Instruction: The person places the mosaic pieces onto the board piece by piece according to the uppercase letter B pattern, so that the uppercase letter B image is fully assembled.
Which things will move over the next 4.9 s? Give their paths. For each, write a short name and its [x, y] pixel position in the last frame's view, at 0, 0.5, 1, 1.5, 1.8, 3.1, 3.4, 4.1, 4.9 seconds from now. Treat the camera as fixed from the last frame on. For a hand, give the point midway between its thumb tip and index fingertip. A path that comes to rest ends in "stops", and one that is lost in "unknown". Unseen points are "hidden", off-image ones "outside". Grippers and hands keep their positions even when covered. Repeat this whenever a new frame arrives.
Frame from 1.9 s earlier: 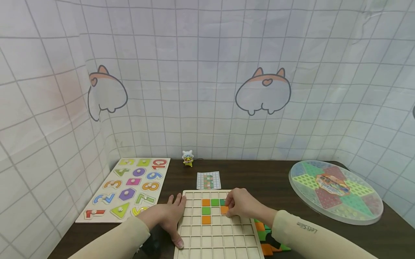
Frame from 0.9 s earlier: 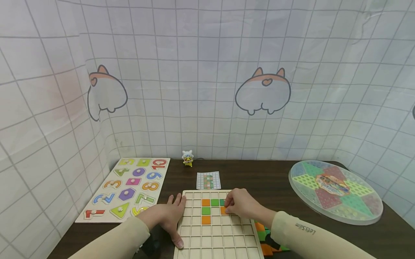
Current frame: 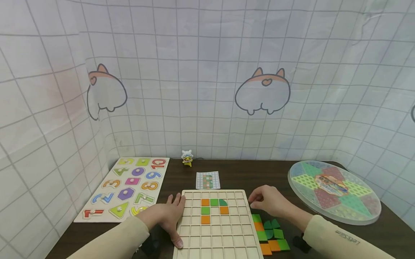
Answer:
dark green quarter-circle mosaic tile: [275, 224] [275, 224] [276, 224] [277, 216] [275, 217] [227, 216] [225, 218] [226, 205] [226, 218]
right hand: [248, 202] [269, 215] [272, 218] [273, 214] [272, 215] [227, 212] [225, 215] [225, 202] [225, 211]

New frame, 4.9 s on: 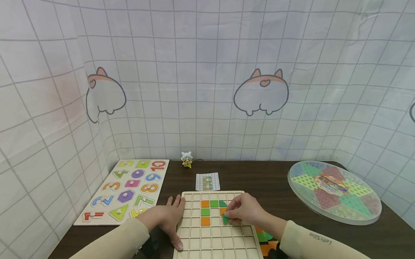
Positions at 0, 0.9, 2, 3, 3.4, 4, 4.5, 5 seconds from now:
light green square mosaic tile: [256, 219] [256, 219] [256, 219] [256, 219] [256, 219] [256, 216] [255, 214] [257, 209]
right hand: [225, 212] [225, 215] [226, 218] [247, 210] [262, 214] [255, 213] [255, 213] [256, 209]

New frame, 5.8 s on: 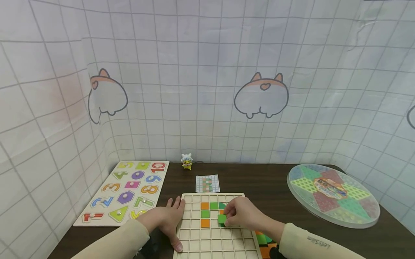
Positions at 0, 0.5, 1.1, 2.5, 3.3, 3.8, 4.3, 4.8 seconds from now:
light green square mosaic tile: [278, 237] [278, 237] [278, 237] [278, 237] [278, 237] [278, 236] [277, 229] [275, 216]
right hand: [223, 218] [218, 219] [216, 221] [219, 217] [264, 217] [273, 226] [274, 226] [271, 215]

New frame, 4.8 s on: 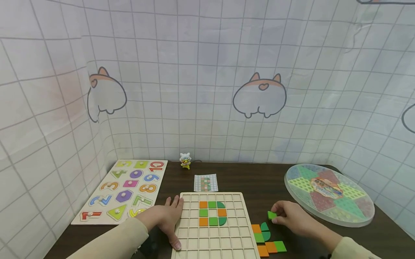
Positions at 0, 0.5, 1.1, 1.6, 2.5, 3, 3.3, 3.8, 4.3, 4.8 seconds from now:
light green square mosaic tile: [272, 215] [238, 223] [210, 230] [205, 231] stops
right hand: [268, 214] [236, 221] [211, 228] [205, 231] [204, 229] [204, 230] [205, 228] [240, 213] [252, 222] [252, 221]

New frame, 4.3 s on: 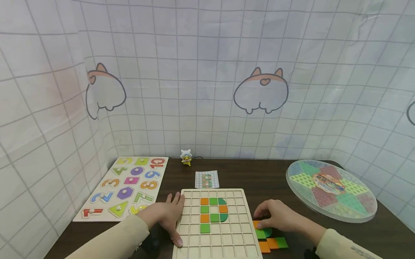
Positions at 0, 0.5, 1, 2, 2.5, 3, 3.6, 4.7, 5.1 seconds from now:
orange square mosaic tile: [256, 224] [256, 221] [256, 217] [254, 211] [235, 218] [218, 229] stops
right hand: [253, 219] [253, 218] [253, 214] [252, 209] [235, 217] [218, 228] [215, 226] [218, 223] [244, 212]

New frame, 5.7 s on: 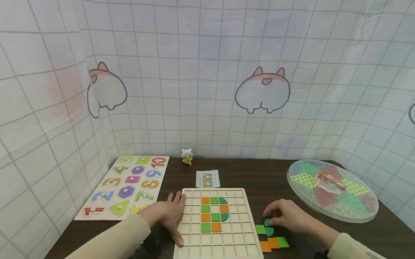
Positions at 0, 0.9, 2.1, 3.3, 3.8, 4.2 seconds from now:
dark green quarter-circle mosaic tile: [267, 222] [267, 219] [232, 222] [226, 227] stops
right hand: [263, 217] [264, 217] [232, 220] [225, 224] [225, 224] [226, 221]

